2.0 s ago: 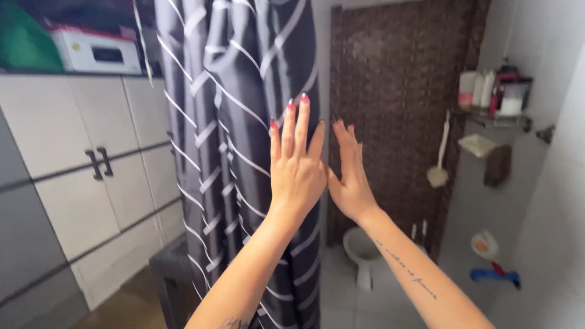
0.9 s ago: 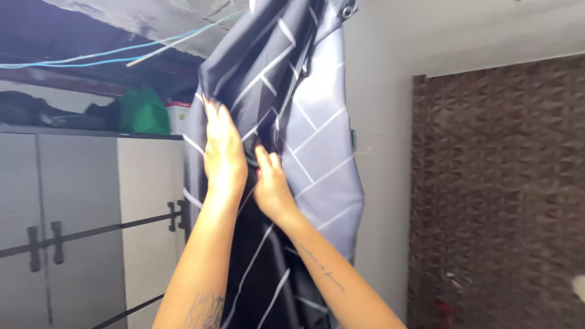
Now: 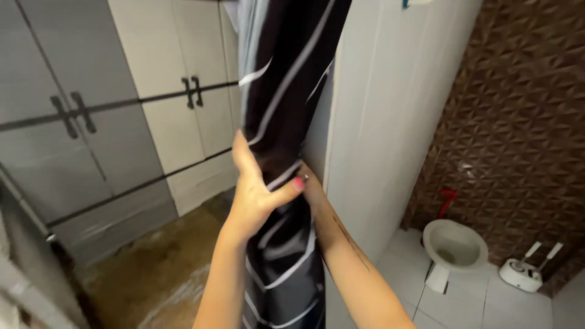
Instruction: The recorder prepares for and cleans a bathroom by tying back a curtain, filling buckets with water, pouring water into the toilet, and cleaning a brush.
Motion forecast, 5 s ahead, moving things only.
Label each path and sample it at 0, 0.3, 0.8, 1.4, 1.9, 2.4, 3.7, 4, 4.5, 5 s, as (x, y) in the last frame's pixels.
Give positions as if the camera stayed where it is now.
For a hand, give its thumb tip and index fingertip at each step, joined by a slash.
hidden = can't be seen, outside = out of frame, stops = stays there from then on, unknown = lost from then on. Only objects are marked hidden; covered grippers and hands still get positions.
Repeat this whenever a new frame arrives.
black curtain with white lines: (283, 160) (286, 171) (293, 175) (284, 201) (288, 210) (278, 225) (278, 223) (282, 222) (290, 227) (277, 216)
left hand: (301, 182)/(250, 124) (290, 163)/(277, 139) (343, 217)/(317, 178) (285, 204)/(271, 195) (302, 232)/(270, 199) (277, 236)/(267, 202) (271, 203)/(255, 200) (271, 205)/(265, 198) (289, 230)/(274, 205) (262, 232)/(261, 217)
right hand: (300, 158)/(289, 154) (298, 182)/(297, 169) (282, 236)/(279, 217) (293, 229)/(290, 228) (280, 225)/(272, 224) (267, 274)/(265, 248) (264, 292)/(290, 248) (292, 287)/(302, 254) (285, 261)/(294, 246) (262, 249)/(272, 235)

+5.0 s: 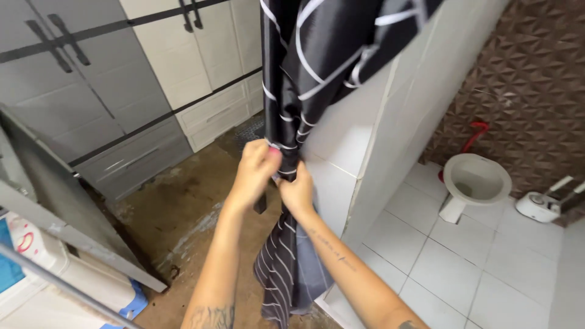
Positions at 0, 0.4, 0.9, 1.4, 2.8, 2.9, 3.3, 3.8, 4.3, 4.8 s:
black curtain with white lines: (292, 142) (291, 147) (293, 140) (290, 143) (278, 183) (274, 183) (260, 182) (265, 190) (274, 186) (277, 175)
left hand: (277, 157)/(276, 142) (282, 150)/(279, 149) (279, 153)/(272, 162) (269, 173)/(269, 172) (294, 218)/(294, 212) (299, 218)/(296, 211) (256, 206)/(231, 197) (212, 161)/(198, 148) (226, 182)/(230, 171) (255, 194)/(259, 192)
right hand: (277, 175)/(287, 161) (285, 176)/(286, 161) (284, 169)/(307, 147) (293, 165)/(303, 150) (306, 226)/(296, 203) (306, 218)/(296, 196) (304, 217)/(297, 199) (267, 221)/(271, 194) (301, 200)/(304, 206) (282, 184)/(279, 173)

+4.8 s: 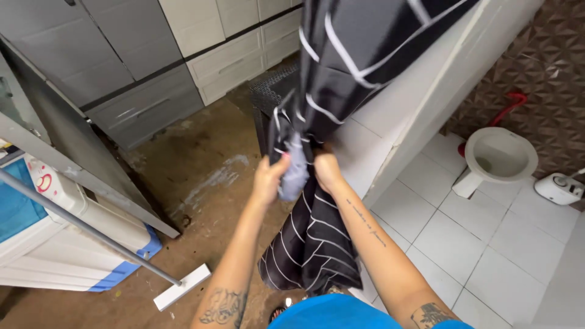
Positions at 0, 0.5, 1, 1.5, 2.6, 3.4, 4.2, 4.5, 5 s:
black curtain with white lines: (309, 137) (305, 143) (304, 147) (305, 150) (270, 225) stops
left hand: (284, 156)/(288, 154) (280, 159)/(278, 148) (285, 155)/(285, 144) (282, 158)/(274, 142) (240, 181)/(224, 168) (408, 257)/(409, 237) outside outside outside
right hand: (312, 147)/(308, 134) (317, 142)/(302, 140) (315, 195)/(332, 181) (339, 205)/(330, 193) (346, 178)/(336, 169) (437, 284)/(443, 271) outside outside outside

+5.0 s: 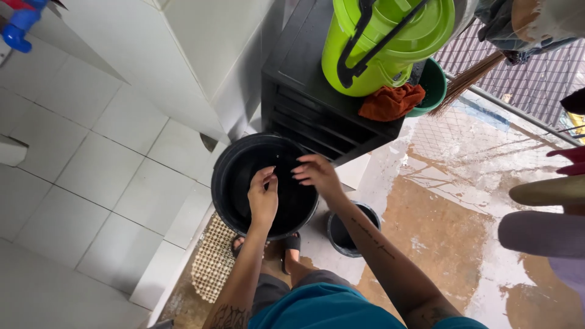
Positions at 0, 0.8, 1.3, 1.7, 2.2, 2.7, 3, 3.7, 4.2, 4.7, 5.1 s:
small black bucket: (354, 229) (354, 229) (354, 229) (354, 229) (354, 229) (354, 229) (348, 212) (332, 205) (323, 184) (216, 154) (131, 152)
left hand: (274, 176)/(273, 168) (216, 163)/(216, 157) (233, 171)/(234, 167) (251, 178)/(250, 175) (270, 177)/(269, 172) (321, 206)/(325, 201) (322, 218)/(324, 212) (323, 209)/(315, 213) (302, 202)/(299, 205) (207, 189)/(207, 188) (142, 187)/(137, 190)
right hand: (306, 168)/(301, 159) (264, 155)/(261, 149) (274, 174)/(273, 170) (277, 187)/(277, 187) (284, 181)/(288, 177) (323, 211)/(322, 209) (320, 223)/(328, 217) (323, 220)/(323, 218) (318, 218)/(313, 214) (226, 204)/(224, 199) (143, 192)/(139, 186)

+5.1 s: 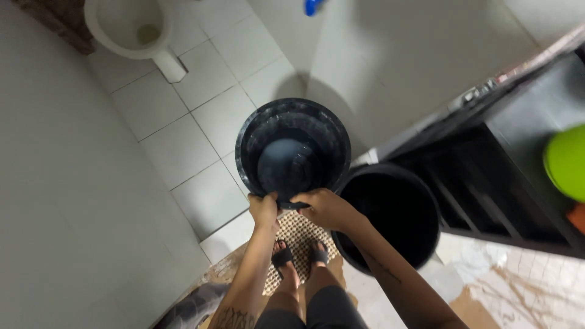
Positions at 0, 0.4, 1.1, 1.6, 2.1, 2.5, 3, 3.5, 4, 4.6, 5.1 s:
small black bucket: (292, 154) (275, 136) (282, 134) (278, 134) (278, 134) (278, 134) (278, 134) (278, 134) (292, 136) (292, 156) (292, 156)
red handle of blue tap: hidden hidden hidden outside (333, 27) (335, 30) (337, 34) hidden hidden (291, 67) (291, 67)
left hand: (275, 192)/(264, 190) (263, 166)/(250, 168) (266, 158)/(258, 165) (265, 101)/(250, 101) (283, 97)/(281, 103) (280, 100)/(286, 107) (277, 105)/(286, 106) (270, 140)/(278, 147) (274, 130)/(279, 138) (272, 135)/(276, 141) (266, 133)/(276, 140)
right hand: (300, 213)/(295, 202) (287, 178)/(280, 170) (287, 171)/(282, 163) outside (322, 25)/(329, 36) (332, 43)/(333, 46) (338, 49)/(335, 26) (286, 175)/(289, 156) (309, 163)/(310, 153) (308, 148)/(309, 130) (305, 144)/(309, 126)

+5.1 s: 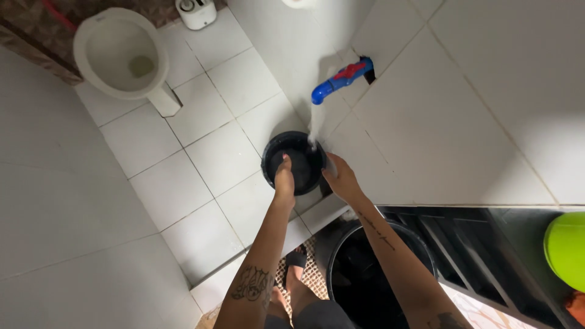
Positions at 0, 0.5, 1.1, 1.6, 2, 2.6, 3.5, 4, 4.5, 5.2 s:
red handle of blue tap: (351, 70) (351, 70) (351, 70) (351, 70) (351, 70) (351, 70) (351, 70) (351, 70) (351, 70) (340, 107)
left hand: (285, 155)/(291, 160) (290, 150)/(292, 148) (283, 141)/(288, 136) (279, 134)/(283, 134) (280, 135)/(283, 137) (283, 132)/(288, 131) (286, 126)/(290, 123) (282, 122)/(288, 121) (283, 116)/(288, 117) (286, 124)/(289, 120)
right hand: (324, 170)/(328, 152) (340, 156)/(344, 136) (341, 136)/(347, 110) (336, 138)/(346, 105) (342, 124)/(359, 89) (338, 120)/(352, 96) (342, 122)/(349, 90) (339, 120)/(344, 87) (339, 110)/(343, 85) (335, 110)/(344, 99)

